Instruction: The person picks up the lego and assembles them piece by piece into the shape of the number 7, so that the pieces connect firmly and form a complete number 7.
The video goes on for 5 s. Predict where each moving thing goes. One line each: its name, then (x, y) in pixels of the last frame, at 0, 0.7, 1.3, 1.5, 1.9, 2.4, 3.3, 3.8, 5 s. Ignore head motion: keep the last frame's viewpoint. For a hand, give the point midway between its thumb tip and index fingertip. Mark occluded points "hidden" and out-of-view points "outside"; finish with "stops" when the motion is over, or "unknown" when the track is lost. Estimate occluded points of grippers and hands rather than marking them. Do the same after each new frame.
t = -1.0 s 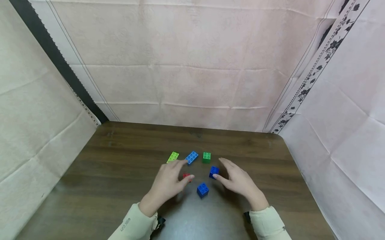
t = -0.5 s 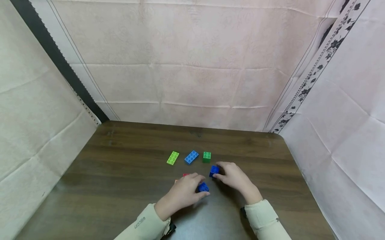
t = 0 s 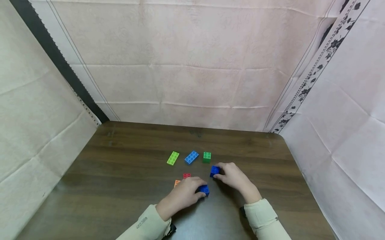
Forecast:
blue square lego brick: (215, 171) (215, 172) (215, 171) (214, 171) (214, 172) (214, 173) (212, 180) (209, 185) (207, 185)
right hand: (213, 172) (213, 173) (212, 173) (212, 173) (212, 174) (211, 174) (209, 182) (207, 188) (205, 188)

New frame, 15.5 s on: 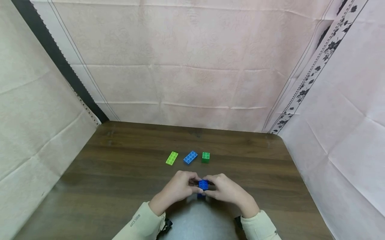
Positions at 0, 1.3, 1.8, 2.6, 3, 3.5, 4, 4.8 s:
green square lego brick: (206, 157) (206, 157) (205, 157) (207, 158) (210, 162) (210, 164) (210, 166) (211, 169)
right hand: (200, 188) (206, 160) (203, 156) (204, 159) (207, 163) (207, 166) (207, 168) (208, 171)

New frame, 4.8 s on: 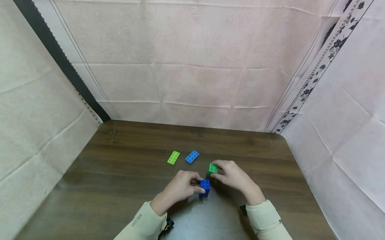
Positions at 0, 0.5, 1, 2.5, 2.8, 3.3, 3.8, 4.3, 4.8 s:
green square lego brick: (213, 169) (211, 170) (211, 171) (208, 179) stops
right hand: (209, 171) (208, 172) (207, 174) (205, 181) (205, 183) stops

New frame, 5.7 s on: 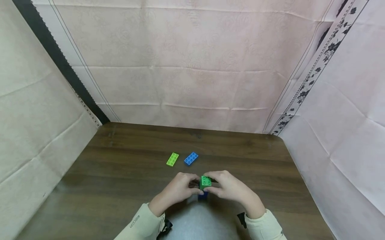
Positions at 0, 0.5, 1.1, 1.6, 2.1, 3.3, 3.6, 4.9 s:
left hand: (202, 188) (202, 188) (201, 187) (202, 188) (202, 188) (202, 188) (202, 188) (190, 174)

